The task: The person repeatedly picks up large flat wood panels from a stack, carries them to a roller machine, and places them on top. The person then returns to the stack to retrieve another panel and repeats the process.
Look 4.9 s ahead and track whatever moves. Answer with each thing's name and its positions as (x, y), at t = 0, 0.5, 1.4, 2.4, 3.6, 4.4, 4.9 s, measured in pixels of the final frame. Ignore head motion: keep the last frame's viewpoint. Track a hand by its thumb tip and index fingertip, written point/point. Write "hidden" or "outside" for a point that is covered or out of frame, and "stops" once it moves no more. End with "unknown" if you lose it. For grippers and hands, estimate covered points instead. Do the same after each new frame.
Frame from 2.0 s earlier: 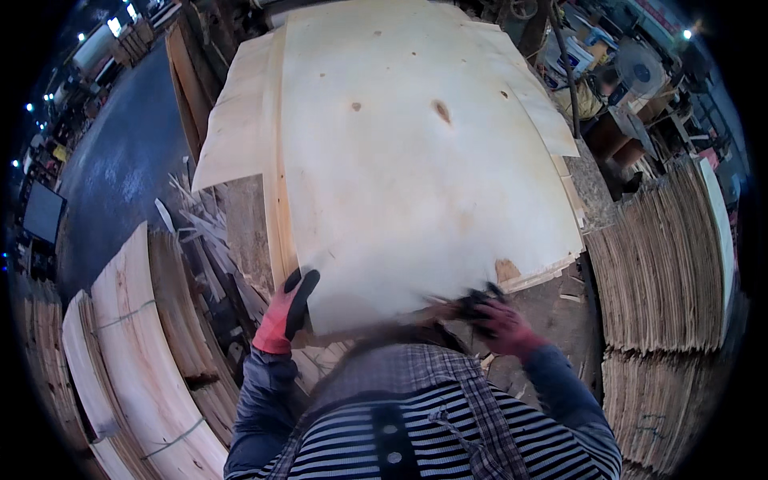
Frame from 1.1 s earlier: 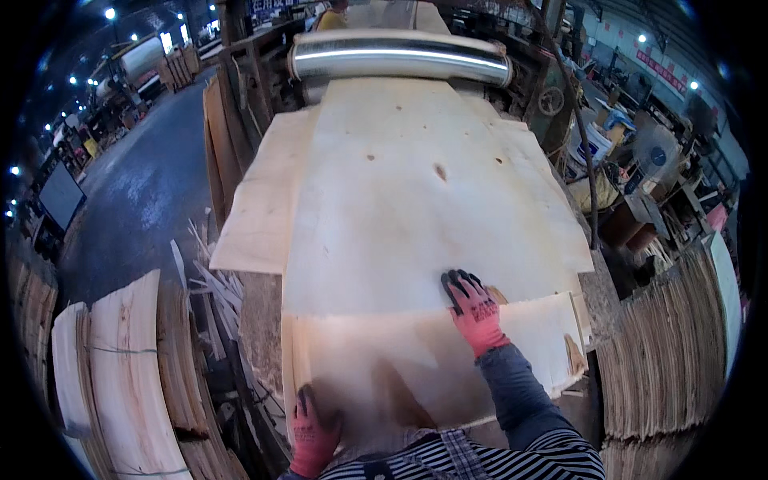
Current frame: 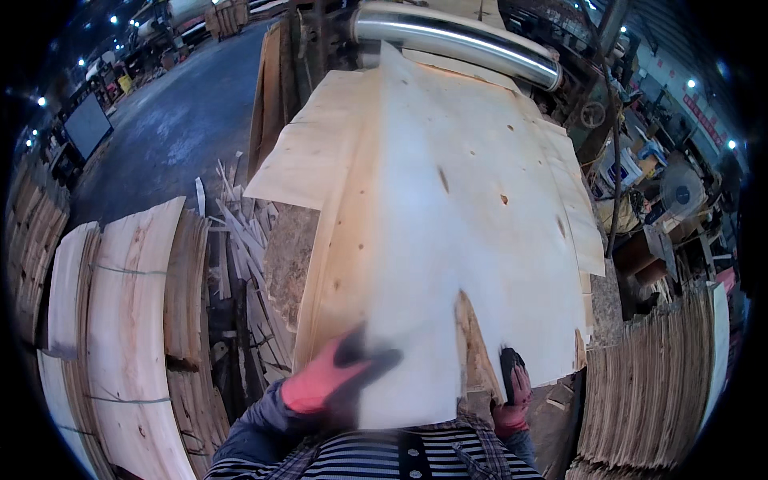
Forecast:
pale veneer sheet with V-shaped notch: (462, 228) (469, 150) (421, 103) hidden hidden hidden hidden
veneer sheet dotted with tiny knots: hidden (432, 325) (458, 230) (453, 133) hidden hidden hidden
veneer sheet with long brown knots: hidden hidden hidden (440, 283) (472, 161) (461, 103) (461, 103)
plain tan veneer sheet: hidden hidden hidden hidden (442, 320) (452, 234) (456, 235)
left hand: (372, 355)/(378, 332) (325, 361)/(308, 328) (372, 377)/(357, 319) (316, 341)/(306, 316) (306, 322)/(301, 303) (333, 349)/(319, 315) (377, 347)/(362, 289)
right hand: (487, 398)/(505, 369) (463, 288)/(469, 256) (459, 400)/(470, 362) (456, 207)/(468, 179) (455, 286)/(458, 250) (453, 311)/(467, 278) (464, 392)/(479, 358)

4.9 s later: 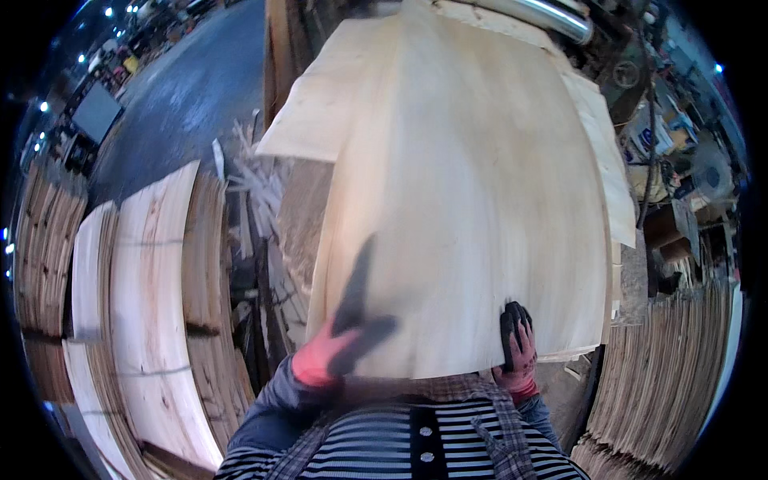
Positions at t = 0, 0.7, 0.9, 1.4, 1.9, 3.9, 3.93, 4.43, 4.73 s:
plain tan veneer sheet: (480, 192) (506, 70) (534, 66) (539, 30) hidden hidden hidden hidden hidden
whitish veneer sheet with a knot and dark scuff: hidden (555, 181) (555, 181) (580, 194) (609, 134) (514, 47) (513, 46) (515, 10) (515, 10)
whitish veneer sheet with one round knot: hidden hidden hidden hidden hidden (477, 247) (477, 247) (477, 247) (506, 175)
left hand: (387, 320)/(371, 252) (356, 300)/(331, 267) (349, 290)/(333, 265) (365, 271)/(371, 259) (339, 272)/(342, 250) (359, 298)/(350, 272) (356, 297)/(347, 272) (346, 288)/(342, 268) (360, 276)/(359, 258)
right hand: (483, 363)/(501, 327) (474, 172)/(482, 144) (469, 172)/(483, 144) (465, 360)/(472, 326) (497, 310)/(507, 274) (481, 213)/(492, 184) (480, 200)/(492, 173) (467, 283)/(480, 251) (467, 357)/(474, 326)

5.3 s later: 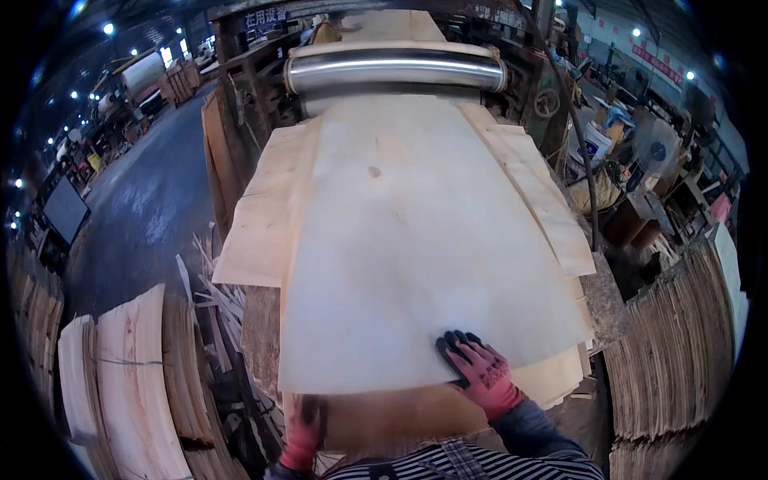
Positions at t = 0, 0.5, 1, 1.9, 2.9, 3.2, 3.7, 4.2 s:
whitish veneer sheet with one round knot: (420, 228) (423, 156) (399, 117) hidden hidden hidden hidden hidden
yellowish veneer sheet with one knot: (414, 414) (414, 414) (425, 280) (411, 240) (394, 124) (394, 124) hidden hidden
white veneer sheet with a reddish mark: hidden hidden hidden hidden (427, 277) (428, 257) (395, 258) (401, 167)
left hand: (320, 406)/(308, 387) (339, 409)/(317, 386) (328, 402)/(300, 374) (346, 379)/(319, 336) (338, 369)/(324, 345) (364, 383)/(345, 354) (308, 379)/(303, 354) (340, 417)/(318, 389)
right hand: (450, 382)/(451, 350) (417, 255)/(423, 229) (445, 426)/(449, 391) (448, 423)/(456, 379) (438, 357)/(448, 322) (471, 411)/(486, 366) (444, 415)/(446, 385) (400, 259)/(406, 236)

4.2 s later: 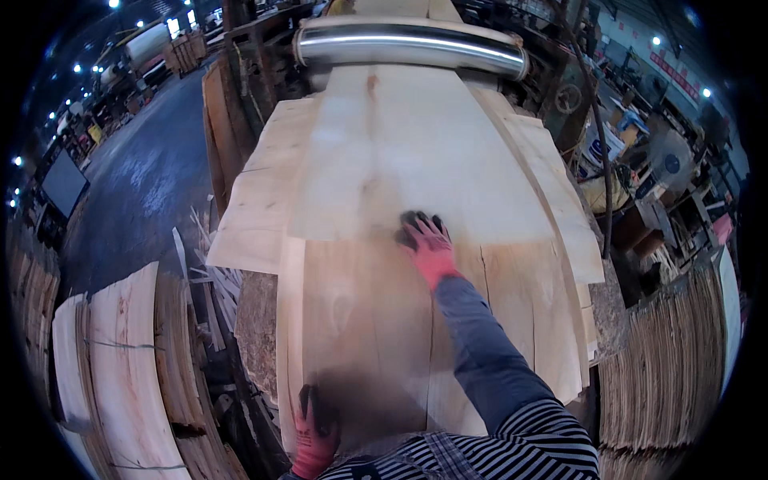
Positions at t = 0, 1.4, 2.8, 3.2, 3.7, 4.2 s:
cracked brownish veneer sheet: (426, 330) (444, 268) (387, 115) hidden hidden hidden
cracked brownish veneer sheet: hidden hidden (411, 288) (411, 292) (411, 186) (425, 229)
left hand: (334, 419)/(312, 390) (269, 387)/(255, 359) (326, 410)/(302, 381) (335, 445)/(294, 386) (299, 395)/(280, 371) (297, 398)/(289, 378)
right hand: (403, 252)/(410, 227) (458, 445)/(450, 421) (447, 406)/(455, 370) (452, 447)/(462, 412) (431, 331)/(429, 297) (442, 422)/(434, 394)

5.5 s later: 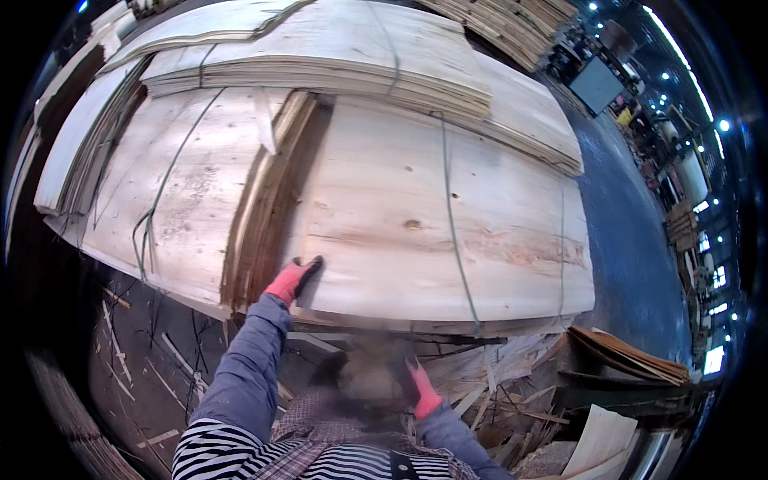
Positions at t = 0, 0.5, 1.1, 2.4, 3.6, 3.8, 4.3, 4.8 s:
veneer bundle with a long reddish streak: (456, 222) (421, 207) (437, 251) (486, 346) hidden outside outside outside
left hand: (326, 259)/(309, 260) (315, 250)/(322, 257) (305, 282)/(312, 280) (286, 339)/(318, 343) outside outside outside (320, 427)/(327, 416)
right hand: (396, 366)/(397, 348) (392, 275)/(379, 266) (425, 323)/(413, 311) (461, 437)/(453, 427) outside outside outside outside

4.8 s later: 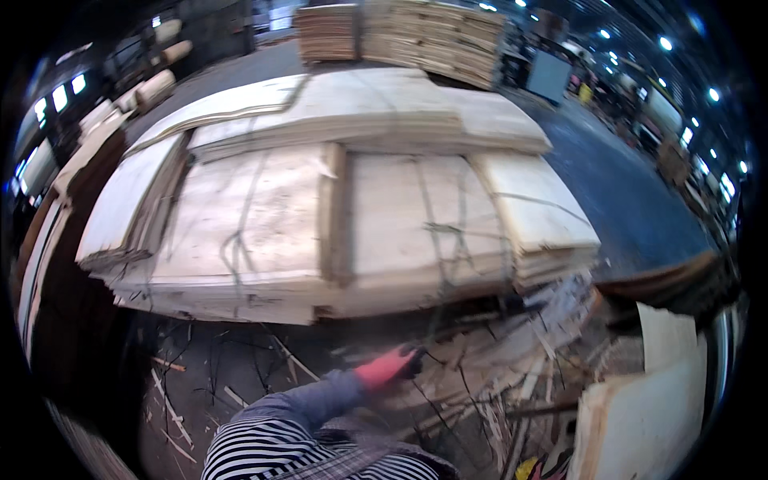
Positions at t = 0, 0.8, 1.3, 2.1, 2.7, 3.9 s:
thin bundle of white veneer sheets: (222, 104) (222, 104) (222, 104) (227, 106) (218, 106) (240, 112)
left hand: (420, 357)/(421, 353) (160, 368)/(169, 366) (111, 279)/(106, 269) (132, 229)/(127, 217) (130, 228)/(127, 218) (124, 233)/(123, 223)
right hand: (539, 457)/(569, 449) (173, 286)/(166, 251) (126, 215)/(136, 195) (211, 118)/(211, 119) (206, 116)/(202, 118) (297, 102)/(312, 106)

